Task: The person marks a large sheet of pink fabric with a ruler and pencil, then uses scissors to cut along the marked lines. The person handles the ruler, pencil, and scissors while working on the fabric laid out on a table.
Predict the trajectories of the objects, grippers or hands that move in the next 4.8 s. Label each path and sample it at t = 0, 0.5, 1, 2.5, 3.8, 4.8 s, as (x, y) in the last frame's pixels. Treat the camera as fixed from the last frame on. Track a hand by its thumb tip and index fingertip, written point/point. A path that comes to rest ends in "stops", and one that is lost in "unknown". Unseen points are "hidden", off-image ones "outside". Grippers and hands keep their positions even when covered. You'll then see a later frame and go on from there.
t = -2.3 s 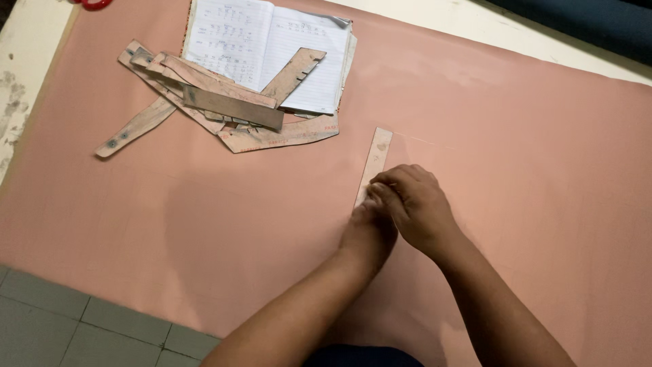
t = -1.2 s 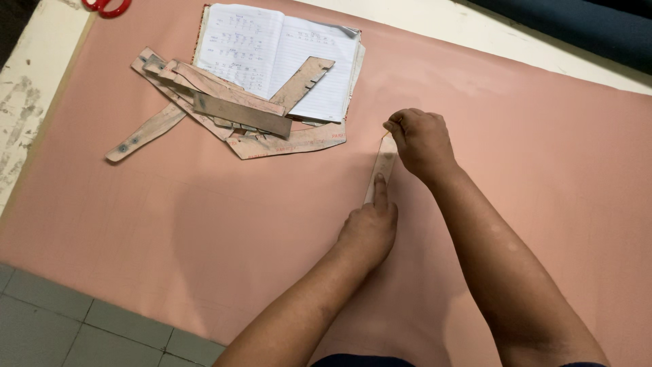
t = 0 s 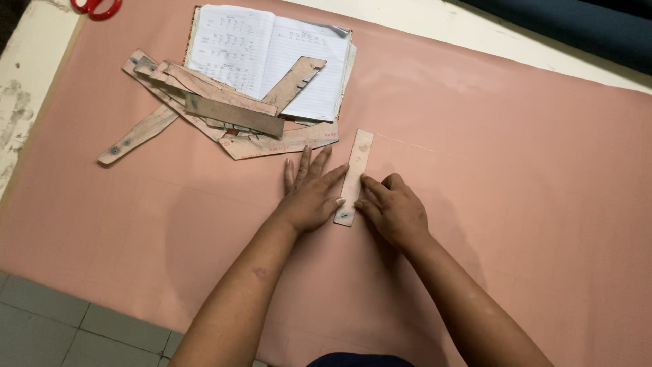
straight cardboard ruler strip: (354, 177) (353, 177) (353, 178) (358, 167) (361, 160) (356, 176)
thin yellow pencil: hidden hidden hidden hidden (365, 126) (380, 243)
left hand: (342, 203)/(346, 166) (340, 203)/(347, 167) (340, 204)/(346, 168) (372, 235)/(375, 215) (370, 196)/(367, 191) (317, 180)/(323, 170)
right hand: (358, 203)/(364, 176) (369, 194)/(366, 178) (364, 201)/(365, 180) (332, 195)/(338, 198) (364, 114)/(371, 117) (388, 221)/(372, 225)

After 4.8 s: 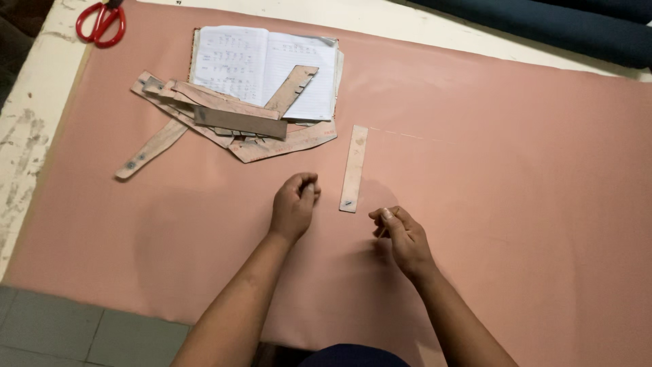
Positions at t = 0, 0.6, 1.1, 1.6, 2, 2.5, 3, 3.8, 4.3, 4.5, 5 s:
straight cardboard ruler strip: (354, 169) (354, 169) (354, 169) (371, 167) (361, 171) (282, 181) (245, 246) (276, 232) (272, 230) (274, 230) (279, 231)
bunch of cardboard pattern strips: (224, 110) (224, 110) (224, 110) (224, 110) (236, 114) (231, 166) (244, 239) (285, 224) (279, 225) (280, 223) (289, 215)
angled cardboard pattern pieces: (288, 116) (288, 116) (288, 116) (288, 116) (288, 116) (288, 116) (288, 116) (297, 126) (304, 128) (316, 127) (326, 188)
left hand: (317, 180)/(321, 170) (330, 206)/(360, 193) (336, 205)/(353, 186) (285, 168)/(286, 143) (254, 131)/(251, 97) (269, 203)/(292, 208) (269, 269)/(279, 219) (280, 136)/(279, 124) (299, 161)/(291, 124) (296, 162)/(294, 148) (271, 229)/(284, 228)
right hand: (388, 210)/(373, 216) (374, 213)/(370, 212) (379, 214)/(388, 205) (370, 205)/(396, 196) (367, 204)/(374, 206) (284, 244)/(292, 240) (270, 262)/(270, 244) (290, 250)/(297, 245) (281, 244)/(289, 240) (281, 241)/(287, 239) (269, 240)/(276, 221)

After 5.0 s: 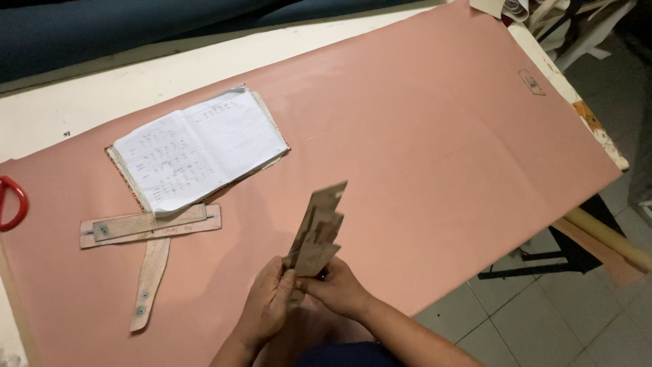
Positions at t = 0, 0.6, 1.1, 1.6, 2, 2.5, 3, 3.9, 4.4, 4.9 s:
straight cardboard ruler strip: (316, 263) (316, 274) (308, 277) (295, 274) (288, 275) (288, 276) hidden hidden hidden hidden
bunch of cardboard pattern strips: (315, 245) (318, 268) (310, 271) (306, 264) (300, 263) (301, 265) (248, 280) (289, 236) (329, 217) (344, 203)
pair of rectangular cardboard strips: (151, 225) (151, 225) (156, 223) (185, 260) (182, 251) (204, 256) hidden hidden hidden hidden
curved cardboard strip: (149, 281) (149, 281) (149, 281) (149, 281) (160, 243) (193, 256) hidden hidden hidden hidden
thin yellow pencil: hidden hidden hidden hidden hidden hidden hidden hidden (462, 235) (509, 208)
left hand: (293, 272)/(300, 264) (185, 261)/(162, 232) (173, 240)/(141, 206) (164, 266)/(144, 262) (179, 271)/(129, 263) (202, 282)/(196, 277) (280, 287)/(278, 268) (299, 251)/(292, 239) (332, 227)/(317, 225) (336, 215)/(307, 213)
right hand: (297, 282)/(289, 264) (300, 285)/(294, 276) (296, 286)/(288, 278) (287, 294)/(284, 281) (284, 299)/(281, 280) (288, 302)/(287, 278) (284, 307)/(285, 267) (392, 263)/(379, 256) (466, 222)/(446, 232) (494, 205)/(493, 202)

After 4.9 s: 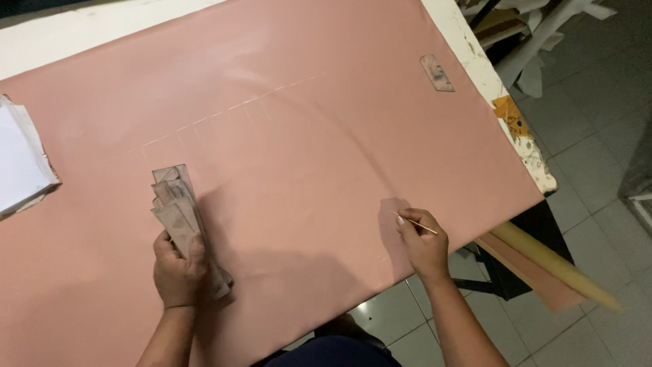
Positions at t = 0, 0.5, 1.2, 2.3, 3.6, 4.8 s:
thin yellow pencil: (417, 224) (400, 210) (410, 220) (380, 219) (431, 197) (439, 200)
right hand: (400, 220)/(401, 216) (383, 207)/(386, 204) (393, 217)/(395, 216) (364, 217)/(366, 215) (413, 193)/(417, 192) (421, 193)/(425, 194)

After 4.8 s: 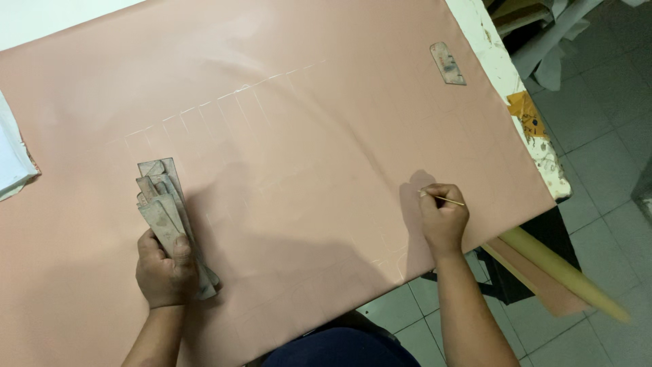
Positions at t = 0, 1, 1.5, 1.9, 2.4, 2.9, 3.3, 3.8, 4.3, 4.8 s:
thin yellow pencil: (442, 199) (453, 193) (476, 186) (471, 180) (476, 185) (495, 182) (490, 178) (489, 169) (492, 169) (512, 164)
right hand: (424, 191)/(428, 192) (435, 184)/(441, 186) (455, 176)/(460, 176) (452, 167)/(460, 169) (458, 173)/(464, 174) (475, 164)/(481, 166) (474, 160)/(481, 161) (473, 152)/(480, 154) (475, 153)/(480, 156) (493, 146)/(500, 147)

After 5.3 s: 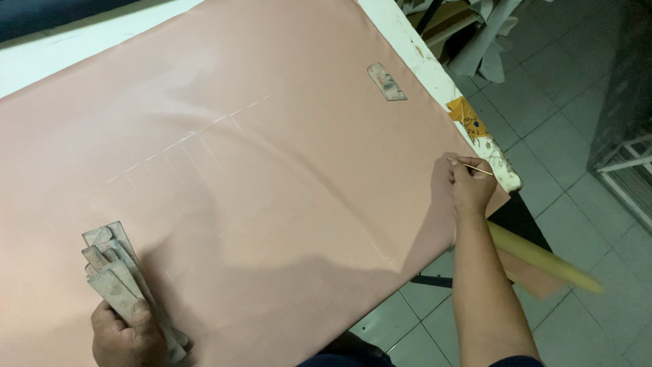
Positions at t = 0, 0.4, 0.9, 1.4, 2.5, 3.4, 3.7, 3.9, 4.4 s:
thin yellow pencil: (473, 167) (470, 166) (434, 116) (389, 112) (413, 82) (399, 94) (409, 95) (404, 96) (423, 91)
small notched cardboard piece: (387, 83) (387, 83) (387, 83) (361, 102) (350, 117) stops
left hand: (145, 283)/(119, 290) (143, 288)/(121, 290) (156, 291)/(137, 278) (161, 289)/(144, 270) unknown
right hand: (453, 153)/(459, 153) (452, 155)/(458, 155) (421, 101)/(423, 103) (385, 95)/(370, 99) (403, 73)/(399, 77) (388, 86)/(384, 88) (395, 84)/(390, 87) (394, 86)/(388, 90) (410, 77)/(406, 78)

